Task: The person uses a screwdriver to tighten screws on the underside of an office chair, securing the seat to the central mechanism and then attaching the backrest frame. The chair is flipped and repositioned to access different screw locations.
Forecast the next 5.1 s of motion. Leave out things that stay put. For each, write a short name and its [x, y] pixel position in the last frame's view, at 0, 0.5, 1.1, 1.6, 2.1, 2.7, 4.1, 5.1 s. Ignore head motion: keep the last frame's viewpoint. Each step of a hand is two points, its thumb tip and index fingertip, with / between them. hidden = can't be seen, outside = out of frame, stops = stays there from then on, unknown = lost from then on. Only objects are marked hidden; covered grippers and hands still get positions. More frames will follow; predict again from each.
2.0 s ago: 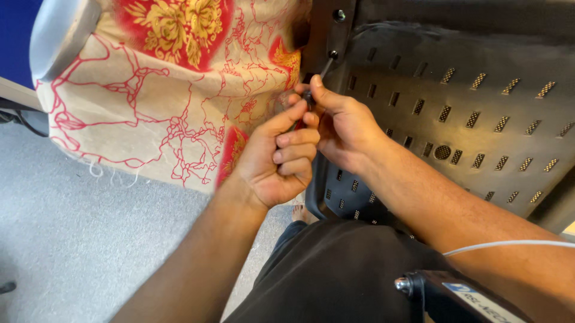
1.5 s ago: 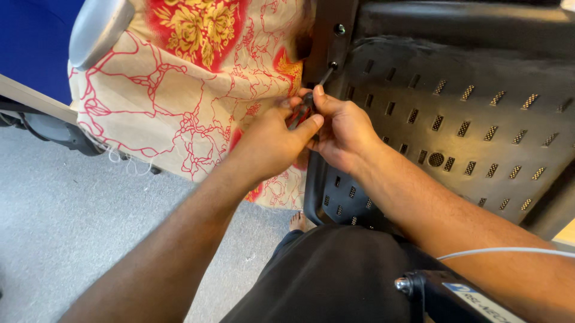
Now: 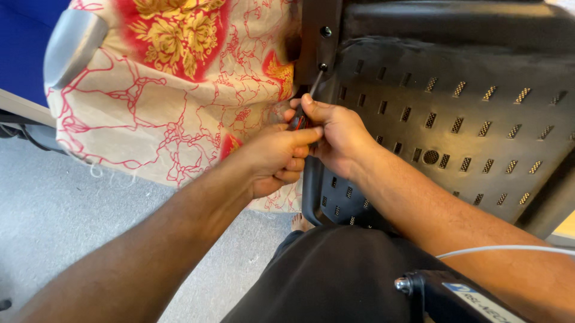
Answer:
red and black screwdriver: [304, 109] [299, 115] [311, 108] [294, 113] [301, 113] [296, 129] [330, 123] [313, 139]
left hand: [316, 127]/[314, 134] [307, 123]/[314, 136] [321, 113]/[337, 115] [297, 126]/[307, 138] [293, 122]/[300, 147] [280, 125]/[302, 149] [336, 164]/[326, 146] [333, 161]/[327, 147]
right hand: [307, 94]/[294, 106] [312, 91]/[296, 99] [318, 88]/[303, 98] [303, 96]/[287, 103] [310, 95]/[299, 101] [300, 108]/[289, 130] [336, 132]/[336, 141] [317, 134]/[313, 132]

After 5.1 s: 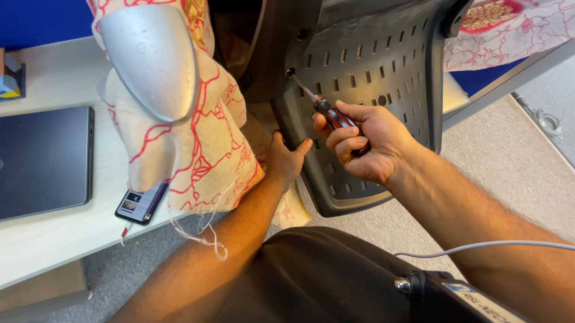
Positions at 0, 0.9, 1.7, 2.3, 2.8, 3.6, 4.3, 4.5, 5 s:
red and black screwdriver: [327, 111] [323, 108] [328, 106] [323, 106] [322, 109] [320, 113] [319, 111] [323, 102] [323, 100]
right hand: [335, 102]/[318, 108] [327, 113]/[318, 102] [322, 110]/[314, 108] [326, 114]/[330, 99] [324, 117]/[321, 110] [327, 108]/[315, 108] [321, 110]/[318, 125] [319, 118]/[313, 119] [329, 115]/[324, 90]

